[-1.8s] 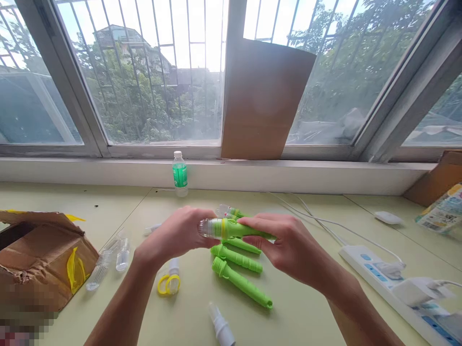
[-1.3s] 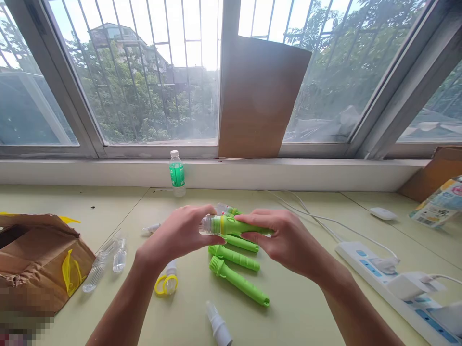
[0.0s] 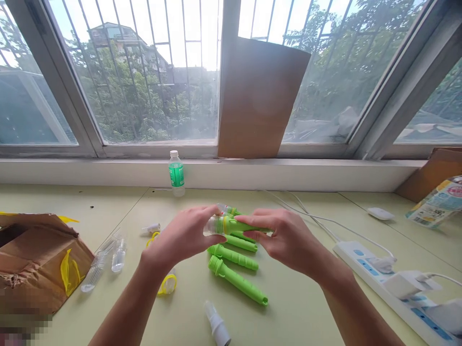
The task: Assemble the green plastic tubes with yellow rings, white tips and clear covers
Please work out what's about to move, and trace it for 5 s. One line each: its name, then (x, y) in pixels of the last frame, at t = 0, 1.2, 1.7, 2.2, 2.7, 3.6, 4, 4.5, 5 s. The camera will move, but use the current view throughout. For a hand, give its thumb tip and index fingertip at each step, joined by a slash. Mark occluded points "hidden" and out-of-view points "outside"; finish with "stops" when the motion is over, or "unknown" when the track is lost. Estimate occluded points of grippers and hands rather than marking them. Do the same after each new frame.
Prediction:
green plastic tube with yellow ring: (244, 226) (233, 226) (221, 226) (222, 226) (225, 223) (229, 226) stops
clear plastic cover: (212, 226) (213, 223) (201, 226) (202, 226) (206, 220) (207, 227) (210, 225) (207, 230) (210, 228)
left hand: (223, 237)/(222, 222) (202, 221)/(208, 224) (205, 233)/(198, 234) (210, 238)/(199, 234) (205, 221)/(203, 223) (214, 239)/(207, 232) (206, 227)/(206, 230) (211, 239)/(206, 235) (218, 239)/(211, 231)
right hand: (249, 231)/(234, 221) (233, 233)/(222, 225) (228, 232)/(218, 221) (228, 231)/(218, 221) (228, 229)/(220, 218) (239, 228)/(222, 222) (232, 233)/(222, 221) (241, 230)/(219, 224) (243, 230)/(224, 222)

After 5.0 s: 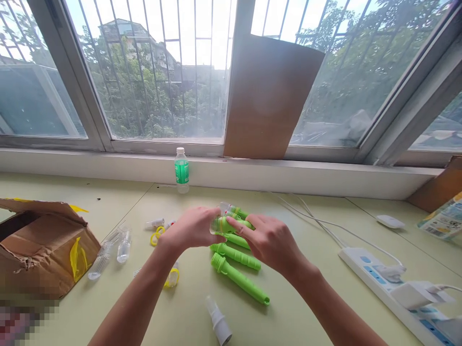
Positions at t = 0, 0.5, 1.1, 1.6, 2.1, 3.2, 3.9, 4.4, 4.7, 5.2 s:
green plastic tube with yellow ring: (235, 226) (231, 226) (231, 227) (231, 228) (230, 226) (262, 206) (249, 211) (233, 215) stops
clear plastic cover: (214, 226) (217, 224) (216, 224) (213, 226) (213, 225) (245, 196) (236, 204) stops
left hand: (222, 237)/(215, 229) (215, 225)/(214, 227) (216, 228)/(213, 229) (220, 237)/(212, 231) (219, 232)/(213, 227) (215, 216)/(216, 203) (209, 211)/(207, 206) (201, 226)/(198, 218) stops
right hand: (247, 230)/(228, 221) (240, 234)/(229, 220) (243, 233)/(228, 220) (249, 228)/(224, 222) (249, 228)/(226, 219) (265, 207)/(265, 203) (257, 213)/(256, 211) (237, 216)/(235, 212) (203, 267)/(198, 261) (231, 226)/(229, 211)

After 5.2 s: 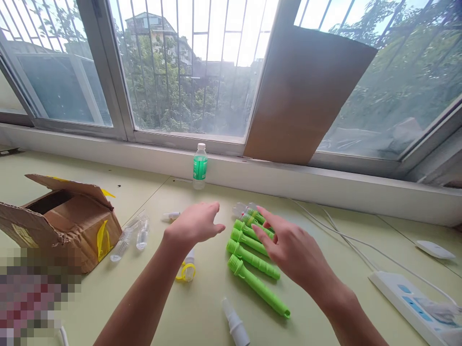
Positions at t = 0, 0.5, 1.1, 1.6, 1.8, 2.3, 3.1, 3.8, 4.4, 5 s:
green plastic tube: (250, 233) (250, 233) (252, 232) (274, 214) (289, 201) (283, 203) (271, 215) (268, 243) (264, 229) (268, 226)
yellow plastic ring: (179, 226) (179, 226) (179, 226) (179, 226) (179, 226) (179, 226) (202, 225) (228, 223) (236, 214) (243, 209)
left hand: (225, 226)/(219, 216) (224, 227)/(218, 216) (221, 221)/(214, 213) (216, 218)/(210, 210) (213, 216)/(207, 208) (187, 227)/(182, 221) (192, 218)/(189, 214) (230, 216)/(220, 224) (235, 216)/(230, 218) (243, 215)/(240, 215)
right hand: (257, 230)/(254, 214) (269, 217)/(266, 204) (256, 234)/(257, 239) unknown

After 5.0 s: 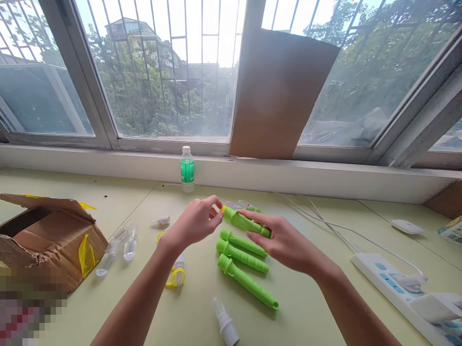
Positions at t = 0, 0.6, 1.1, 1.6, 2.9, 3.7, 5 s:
green plastic tube: (245, 223) (245, 225) (247, 223) (245, 221) (254, 220) (256, 217) (257, 216)
yellow plastic ring: (222, 209) (222, 211) (223, 210) (222, 208) (228, 204) (229, 199) (229, 199)
left hand: (226, 215)/(224, 214) (221, 217)/(224, 216) (227, 217)/(227, 211) (230, 218)/(224, 211) (236, 210)/(228, 209) (236, 205)/(227, 204) (243, 214)/(227, 203)
right hand: (251, 235)/(237, 213) (251, 236)/(235, 217) (253, 234)/(236, 214) (257, 232)/(236, 211) (260, 229)/(243, 209) (256, 228)/(246, 207) (256, 225)/(248, 207)

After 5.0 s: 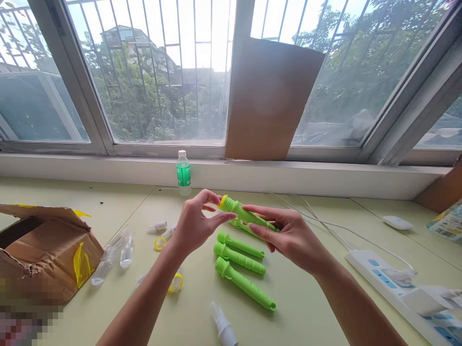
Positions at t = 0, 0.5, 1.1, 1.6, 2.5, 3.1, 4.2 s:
right hand: (249, 226)/(242, 209) (251, 223)/(243, 206) (252, 221)/(242, 205) (253, 220)/(241, 205) (254, 218)/(240, 207) (251, 225)/(245, 211) (248, 220)/(248, 219)

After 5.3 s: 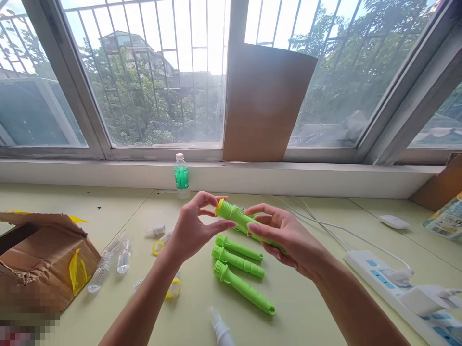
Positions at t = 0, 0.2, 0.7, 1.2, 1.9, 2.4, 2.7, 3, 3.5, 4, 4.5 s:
right hand: (248, 222)/(245, 218) (248, 227)/(248, 220) (248, 219)/(245, 226) (245, 221)/(243, 223) (244, 224)/(245, 223) (247, 222)/(249, 224) (249, 221)/(248, 229) (248, 215)/(243, 229) (250, 216)/(248, 231) (247, 226)/(246, 227) (247, 221)/(250, 232)

